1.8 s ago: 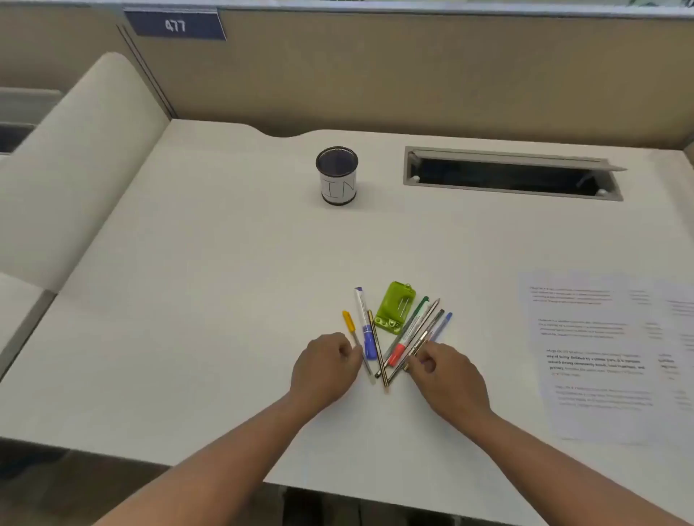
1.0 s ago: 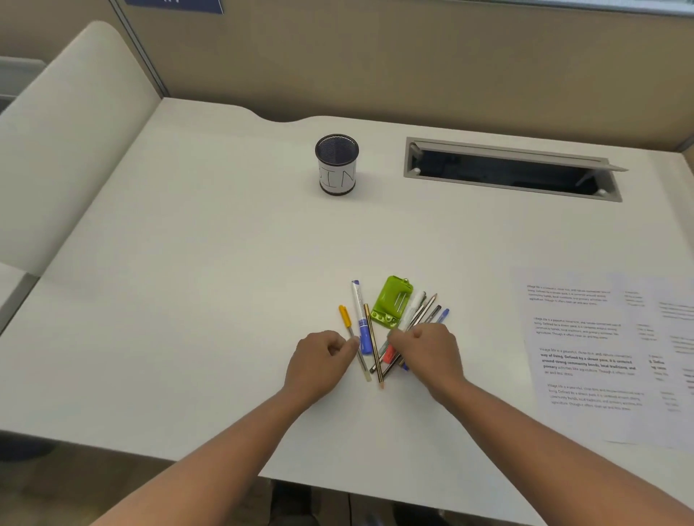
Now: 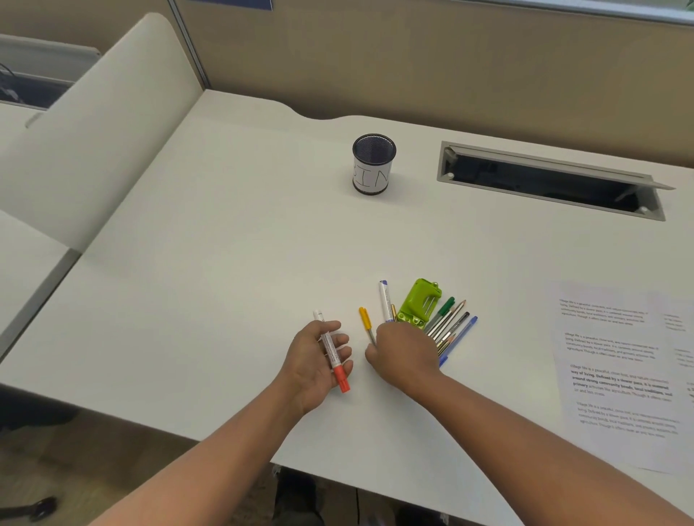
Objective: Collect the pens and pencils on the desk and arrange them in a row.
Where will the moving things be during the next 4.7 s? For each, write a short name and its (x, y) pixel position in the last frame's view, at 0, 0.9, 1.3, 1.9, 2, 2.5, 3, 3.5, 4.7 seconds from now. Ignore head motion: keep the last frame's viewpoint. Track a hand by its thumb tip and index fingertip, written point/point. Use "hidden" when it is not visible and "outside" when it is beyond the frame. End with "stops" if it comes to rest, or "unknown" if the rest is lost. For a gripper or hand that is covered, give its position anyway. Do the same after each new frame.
white marker with red cap: (331, 351) (347, 352) (351, 353) (346, 354) (343, 354) (366, 359) (382, 355) (384, 359) hidden
pen with yellow cap: (371, 335) (336, 343) (340, 347) (333, 344) (331, 344) hidden hidden hidden hidden
black and gold pencil: (395, 314) (401, 341) (399, 347) (339, 357) (337, 356) hidden hidden hidden hidden
white marker with blue cap: (387, 308) (387, 308) (387, 308) (387, 308) (385, 315) (352, 347) (369, 356) (372, 359) hidden
blue ballpoint pen: (457, 341) (457, 341) (457, 341) (457, 341) (457, 341) (457, 341) (457, 341) (476, 349) (402, 347)
left hand: (338, 327)/(344, 330) (351, 341)/(354, 328) (353, 325)/(361, 327) (348, 338)/(350, 329) (352, 340)/(349, 329) (370, 326)/(368, 321) (389, 337)/(390, 330) (390, 340)/(390, 331) (386, 305)/(424, 326)
right hand: (372, 342)/(383, 349) (398, 350)/(412, 356) (390, 352)/(407, 364) (378, 329)/(397, 345) (377, 334)/(397, 347) (383, 346)/(397, 365) (447, 340)/(471, 356) (462, 352)/(479, 359) (391, 349)/(397, 351)

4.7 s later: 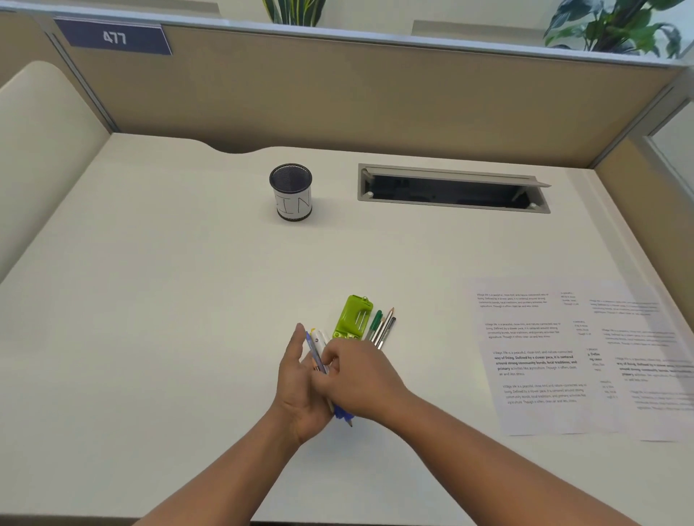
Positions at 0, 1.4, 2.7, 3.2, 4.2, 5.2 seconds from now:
white marker with red cap: hidden (318, 379) (318, 380) (312, 379) hidden (233, 323)
white marker with blue cap: hidden (309, 382) (308, 385) (303, 384) (317, 396) (240, 340)
blue ballpoint pen: (322, 368) (294, 364) (292, 359) (283, 360) hidden hidden
black and silver pencils: (384, 331) (409, 370) (293, 393) (287, 392) (297, 392) (191, 338)
pen with green cap: (372, 331) (372, 331) (361, 353) (393, 363) (304, 384) (197, 344)
left hand: (314, 328)/(354, 341) (319, 355)/(324, 351) (325, 368)/(326, 353) (318, 366)/(319, 350) (318, 341)/(331, 350) (229, 304)/(239, 300)
right hand: (322, 371)/(329, 371) (401, 357)/(408, 353) (363, 339)/(381, 344) (389, 361)/(396, 353) (308, 368)/(316, 363) (245, 318)/(236, 330)

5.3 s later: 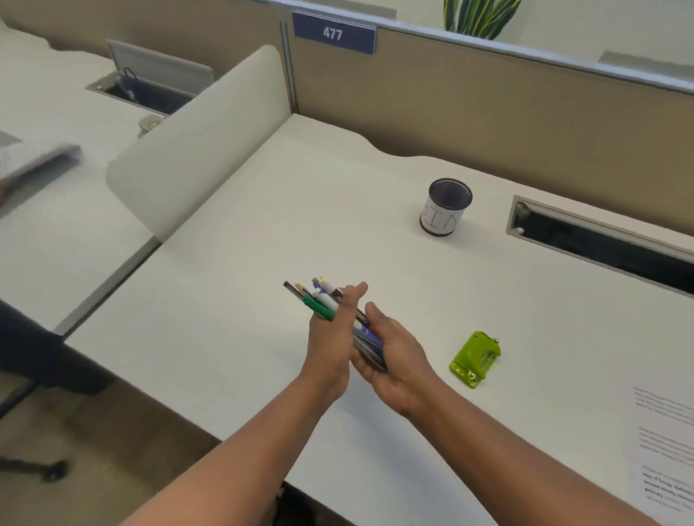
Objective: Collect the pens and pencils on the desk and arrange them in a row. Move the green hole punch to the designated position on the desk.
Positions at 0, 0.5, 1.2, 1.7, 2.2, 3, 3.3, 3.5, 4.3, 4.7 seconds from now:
white marker with red cap: (352, 309) (270, 268) (253, 261) stops
white marker with blue cap: (356, 324) (269, 278) (253, 268) stops
black and silver pencils: (320, 310) (253, 289) (262, 285) (259, 291) (259, 287) stops
pen with green cap: (331, 317) (251, 285) hidden hidden hidden hidden hidden hidden (248, 287) (248, 287)
left hand: (358, 288)/(367, 290) (260, 258)/(258, 261) (242, 276)/(234, 257) (236, 274)/(230, 260) (242, 274)/(232, 261) (248, 273)/(234, 258) (249, 274)/(234, 256) (255, 274)/(243, 256) (468, 372)/(455, 349) (476, 371)/(467, 366)
right hand: (365, 307)/(353, 317) (273, 278)/(273, 270) (258, 268)/(247, 254) (257, 286)/(250, 256) (257, 277)/(252, 250) (255, 274)/(254, 249) (258, 274)/(256, 248) (263, 271)/(264, 243) (490, 361)/(494, 331) (492, 369)/(501, 337)

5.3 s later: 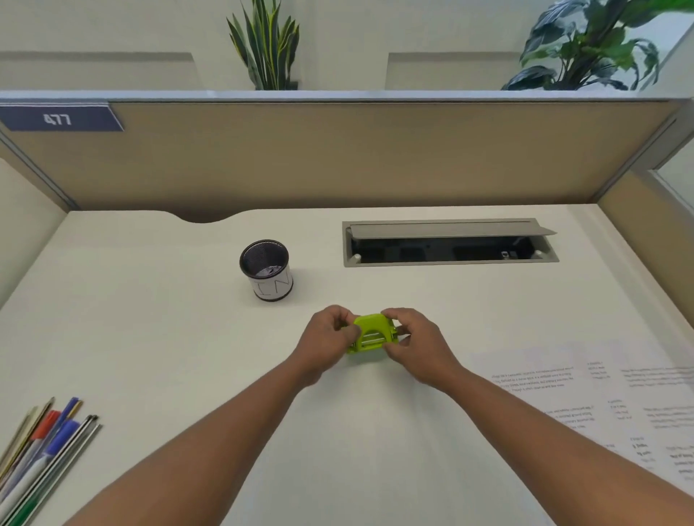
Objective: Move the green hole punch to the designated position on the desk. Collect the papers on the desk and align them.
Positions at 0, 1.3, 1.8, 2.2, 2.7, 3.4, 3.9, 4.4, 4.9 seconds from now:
green hole punch: (372, 333) (382, 287) stops
printed sheet of paper: (569, 418) (569, 418) (569, 418) (569, 418) (569, 418) (564, 458) (566, 459) (566, 452) (573, 457)
left hand: (357, 327)/(356, 325) (380, 313)/(380, 302) (506, 476)/(499, 429) (539, 503)/(524, 444) (538, 502)/(525, 448) (538, 502)/(521, 453) outside/(535, 447) (566, 520)/(544, 466) outside/(540, 468)
right hand: (390, 346)/(384, 313) (412, 323)/(421, 287) (522, 448)/(532, 411) (616, 498)/(645, 469) (612, 502)/(646, 479) (609, 497)/(645, 473) (604, 497)/(654, 487) (631, 493)/(675, 482) (661, 505)/(662, 499)

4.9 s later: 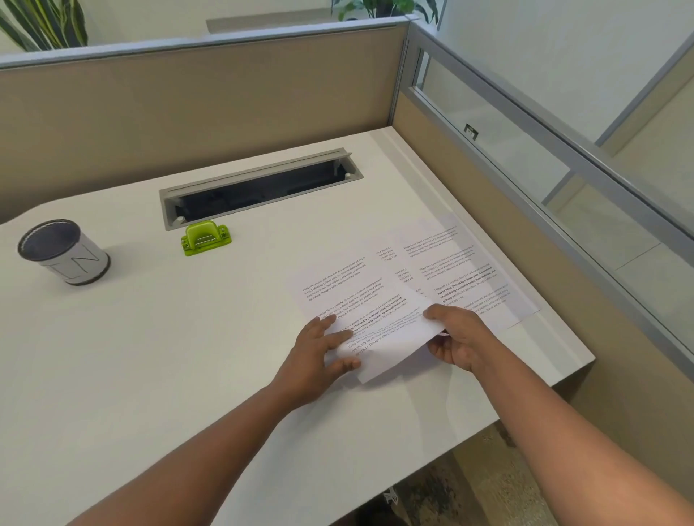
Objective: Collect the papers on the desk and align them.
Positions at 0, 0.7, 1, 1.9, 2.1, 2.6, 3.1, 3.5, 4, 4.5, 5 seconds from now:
printed sheet of paper: (365, 311) (336, 282) (332, 299) (340, 328) (348, 332) (352, 334) (329, 328) (315, 328) (321, 324) (279, 326) (299, 329)
printed sheet of paper: (408, 280) (408, 280) (408, 280) (408, 280) (408, 280) (408, 280) (412, 296) (405, 297) (388, 268) (294, 312) (303, 326)
left hand: (357, 360)/(349, 331) (305, 307)/(295, 302) (305, 323)/(304, 302) (314, 346)/(316, 325) (322, 347)/(325, 326) (326, 348)/(330, 328) (299, 344)/(302, 322) (291, 347)/(291, 326) (297, 336)/(302, 313) (269, 299)/(287, 291) (283, 327)/(288, 306)
right hand: (422, 319)/(426, 316) (401, 306)/(399, 293) (402, 297)/(403, 304) (418, 323)/(443, 302) (418, 325)/(444, 305) (422, 322)/(438, 307) (394, 328)/(409, 301) (399, 325)/(403, 307) (386, 282)/(394, 291) (278, 341)/(292, 328) (410, 311)/(421, 287)

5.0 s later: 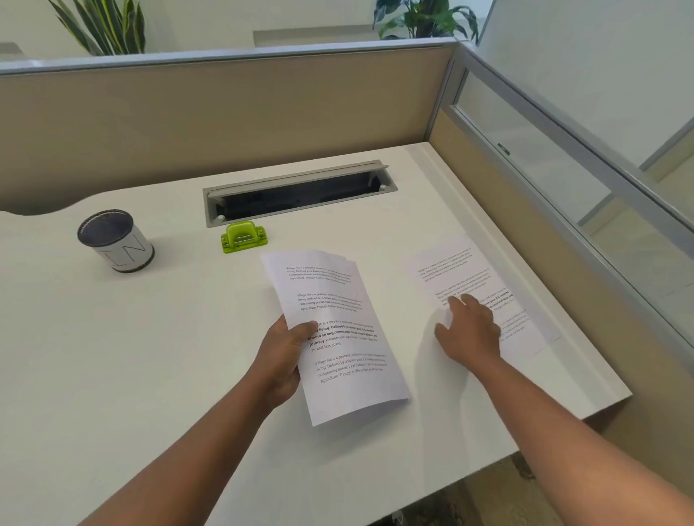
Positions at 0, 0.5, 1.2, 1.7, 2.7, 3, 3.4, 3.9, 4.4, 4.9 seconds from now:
printed sheet of paper: (333, 334) (341, 335) (291, 336) (237, 325) (207, 295) (190, 279) (205, 315) (203, 322) (197, 322) (205, 327)
printed sheet of paper: (337, 332) (355, 331) (279, 340) (161, 344) (87, 320) (49, 305) (79, 346) (67, 365) (65, 368) (76, 373)
printed sheet of paper: (473, 299) (470, 298) (295, 319) (178, 340) (110, 315) (78, 299) (102, 341) (94, 356) (90, 359) (99, 364)
left hand: (316, 330)/(323, 311) (324, 330)/(330, 311) (294, 322)/(303, 305) (225, 323)/(236, 305) (142, 314)/(141, 297) (127, 313)/(118, 299) (145, 343)/(140, 323) (138, 342)/(144, 326) (133, 361)/(141, 336) (146, 365)/(159, 343)
right hand: (440, 326)/(452, 304) (456, 332)/(456, 330) (310, 341)/(322, 337) (292, 298)/(312, 282) (253, 294)/(246, 281) (247, 290)/(240, 280) (254, 327)/(240, 321) (251, 331)/(234, 316) (257, 331)/(231, 325) (253, 344)/(232, 330)

